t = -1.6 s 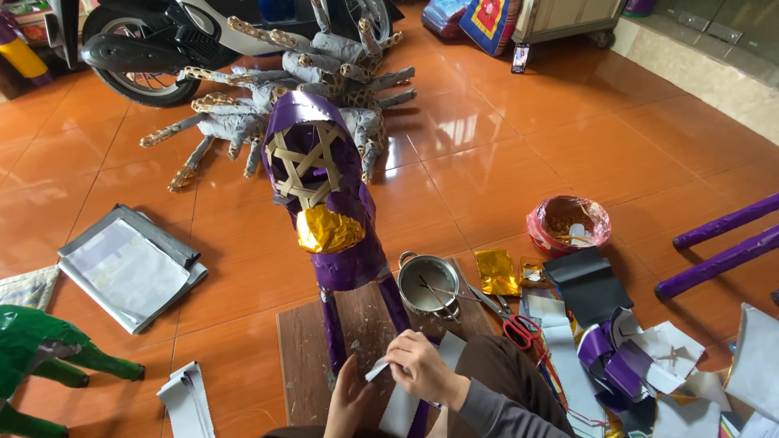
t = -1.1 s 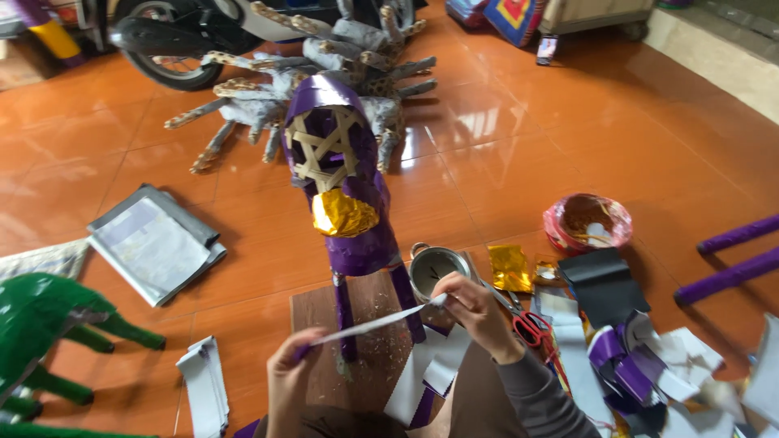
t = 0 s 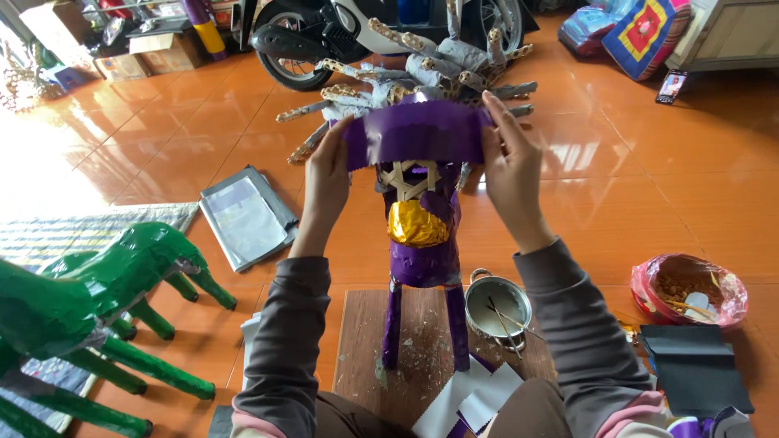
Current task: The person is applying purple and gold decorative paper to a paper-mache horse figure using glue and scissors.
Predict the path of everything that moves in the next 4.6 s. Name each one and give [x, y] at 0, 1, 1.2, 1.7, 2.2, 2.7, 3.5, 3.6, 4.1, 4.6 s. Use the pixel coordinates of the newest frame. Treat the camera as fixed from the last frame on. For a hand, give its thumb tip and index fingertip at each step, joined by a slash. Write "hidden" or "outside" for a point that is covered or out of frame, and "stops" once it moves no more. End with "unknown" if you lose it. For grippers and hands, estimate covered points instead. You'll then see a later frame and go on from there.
purple paper strip with white back: [444, 405] [444, 405] [444, 405] [444, 405] [444, 405] [444, 405] [450, 395] [449, 392] [420, 378] [417, 370]
thin wooden glue stick: [502, 321] [502, 321] [502, 321] [502, 321] [502, 321] [502, 321] [508, 315] [512, 312] [488, 350] [494, 393]
left hand: [346, 140]/[351, 114] [381, 157]/[383, 135] [382, 161]/[384, 139] [372, 176]/[389, 164] [373, 185]/[390, 176] [351, 258]/[364, 266] [423, 410]/[423, 411] [421, 404]/[422, 404] [406, 400]/[399, 394] [407, 402]/[412, 399]
right hand: [484, 126]/[485, 97] [467, 149]/[465, 129] [464, 151]/[458, 133] [478, 162]/[464, 129] [455, 190]/[467, 165] [518, 275]/[512, 255] [514, 334]/[517, 333] [517, 336]/[522, 335] [496, 372]/[487, 371] [515, 421]/[501, 420]

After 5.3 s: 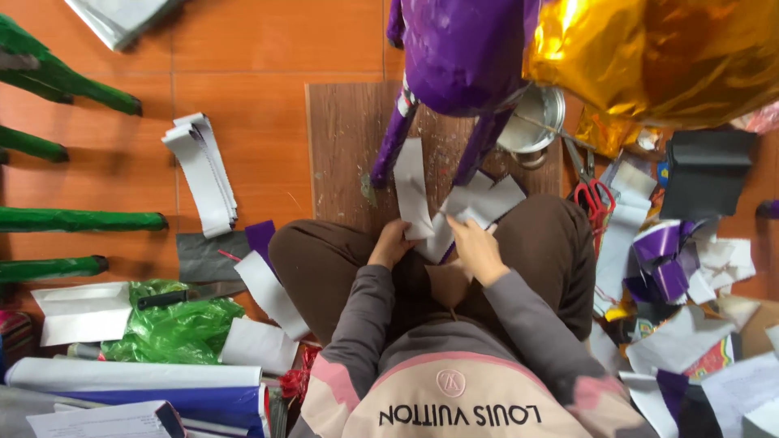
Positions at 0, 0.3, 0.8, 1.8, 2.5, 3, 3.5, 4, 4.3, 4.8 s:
purple paper strip with white back: [411, 189] [420, 179] [418, 183] [417, 185] [416, 183] [416, 181] [420, 187] [456, 218] [500, 130] outside
thin wooden glue stick: [436, 207] [449, 256] [451, 185] [430, 164] [447, 171] [470, 194] [529, 154] [552, 155] stops
left hand: [408, 221]/[417, 219] [413, 213]/[422, 209] [412, 214]/[421, 212] [413, 216]/[425, 214] [409, 219]/[404, 206] [410, 227]/[419, 216] [411, 206]/[409, 199] [450, 218]/[443, 198] [378, 153]/[381, 131] outside
right hand: [459, 233]/[448, 218] [472, 281]/[464, 270] [467, 216]/[459, 200] [444, 194]/[434, 178] [458, 201]/[452, 181] [475, 214]/[469, 193] [531, 182]/[534, 168] [484, 214]/[484, 208] [705, 113]/[698, 104] outside

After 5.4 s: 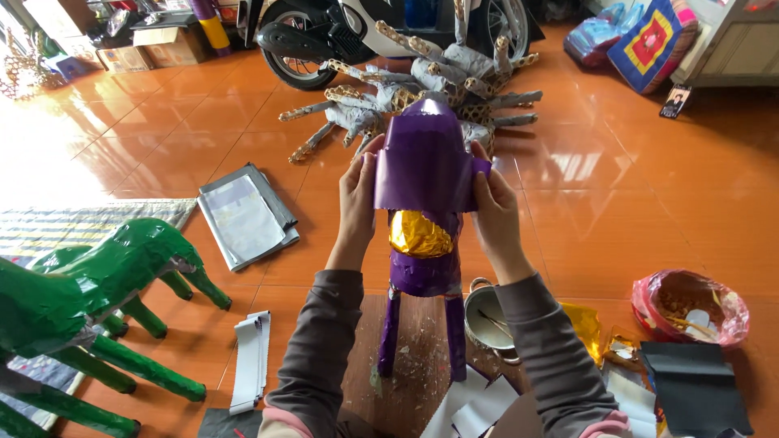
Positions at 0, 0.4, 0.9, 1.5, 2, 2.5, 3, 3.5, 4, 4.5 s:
purple paper strip with white back: [424, 181] [423, 181] [420, 179] [426, 176] [408, 186] [412, 179] [423, 188] [423, 193] [424, 198] hidden
left hand: [369, 154]/[383, 142] [374, 155]/[391, 149] [380, 159]/[387, 155] [385, 168]/[372, 140] [415, 231]/[395, 203] [414, 222]/[408, 201] [434, 231]/[413, 200] [428, 400]/[427, 392] [443, 422]/[436, 419] [436, 411]/[436, 412]
right hand: [480, 174]/[469, 150] [481, 174]/[466, 167] [476, 165]/[473, 179] [478, 177]/[489, 151] [452, 198]/[474, 160] [458, 200]/[476, 162] [462, 207]/[478, 178] [454, 414]/[449, 394] [505, 348]/[498, 338] [519, 355]/[521, 351]

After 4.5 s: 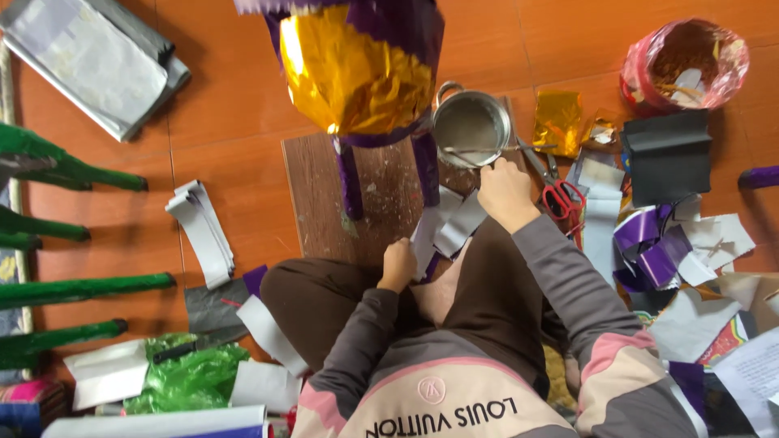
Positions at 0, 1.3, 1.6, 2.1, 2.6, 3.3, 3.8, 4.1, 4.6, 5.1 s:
purple paper strip with white back: [427, 237] [389, 218] [391, 219] [394, 209] [394, 211] [395, 211] [395, 213] [393, 224] [389, 220] [386, 216]
thin wooden glue stick: [469, 161] [400, 207] [397, 203] [417, 273] [416, 231] [390, 190] [409, 200] [404, 199] [396, 200] [385, 202]
left hand: [407, 246]/[407, 246] [385, 245]/[385, 241] [383, 246]/[391, 243] [382, 237]/[394, 237] [381, 237]/[394, 236] [385, 240]/[397, 236] [389, 242]/[398, 238] [390, 253]/[400, 248] [395, 255]/[401, 246] [395, 252]/[394, 248]
right hand: [488, 180]/[489, 175] [432, 237]/[423, 218] [420, 240]/[417, 218] [445, 296]/[439, 288] [448, 265]/[433, 246] [409, 222]/[402, 200] [422, 235]/[418, 213] [420, 232]/[414, 212] [422, 230]/[407, 212] [425, 236]/[415, 220]

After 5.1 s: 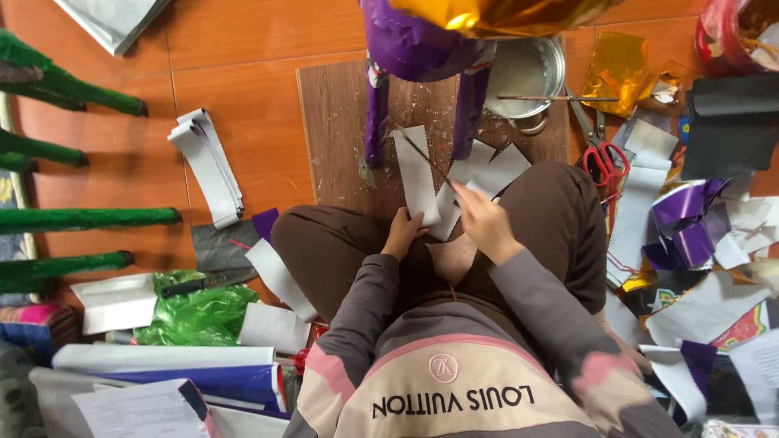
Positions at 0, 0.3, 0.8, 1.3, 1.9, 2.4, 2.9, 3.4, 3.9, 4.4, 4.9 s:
purple paper-mache horse: [428, 43] [428, 43] [416, 37] [419, 36] [417, 33] [419, 36] [415, 31] [412, 20] stops
purple paper strip with white back: [416, 175] [411, 174] [411, 174] [411, 174] [411, 174] [411, 174] [411, 174] [411, 174] [409, 166] [409, 184] outside
thin wooden glue stick: [428, 162] [519, 103] stops
left hand: [421, 213]/[419, 209] [387, 192]/[381, 183] [381, 136]/[364, 89] [373, 127]/[365, 96] [373, 128]/[360, 84] [372, 85]/[366, 43] [371, 84]/[362, 46] [392, 193]/[383, 188] [409, 191]/[401, 174] [405, 184]/[395, 163] outside
right hand: [464, 202]/[455, 183] [540, 156]/[541, 143] [447, 118]/[482, 60] [451, 104]/[486, 63] [445, 100]/[470, 55] [445, 104]/[469, 59] [440, 107]/[468, 58] [451, 200]/[447, 193] [445, 205]/[446, 198] [426, 181]/[416, 174] outside

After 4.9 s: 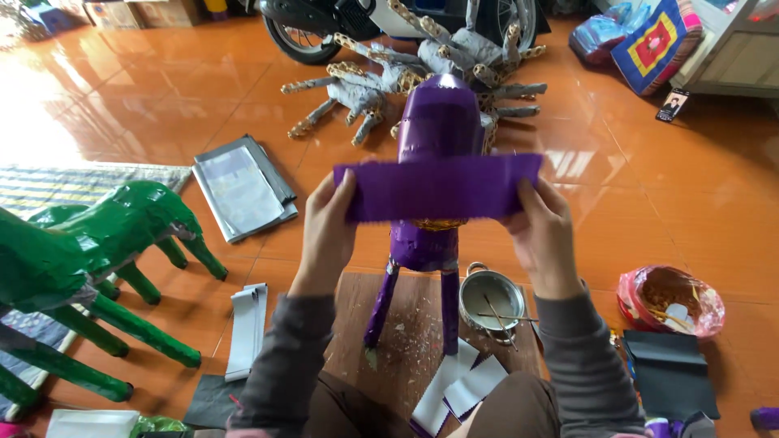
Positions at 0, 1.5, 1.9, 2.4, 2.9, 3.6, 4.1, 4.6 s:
purple paper-mache horse: [432, 225] [432, 225] [439, 204] [446, 204] [444, 200] [465, 205] [479, 205] [486, 205]
purple paper strip with white back: [438, 189] [422, 173] [419, 171] [422, 171] [412, 169] [427, 175] stops
left hand: [351, 174]/[369, 164] [375, 135]/[392, 142] [388, 144]/[398, 139] [386, 150]/[402, 143] [381, 157]/[386, 148] [402, 169]/[382, 138] [421, 180]/[383, 138] [422, 180]/[391, 142]
right hand: [526, 180]/[510, 177] [464, 182]/[443, 177] [457, 177]/[437, 166] [450, 169]/[441, 165] [418, 191]/[426, 165] [483, 174]/[479, 160] [474, 166]/[455, 157] [463, 166]/[458, 166]

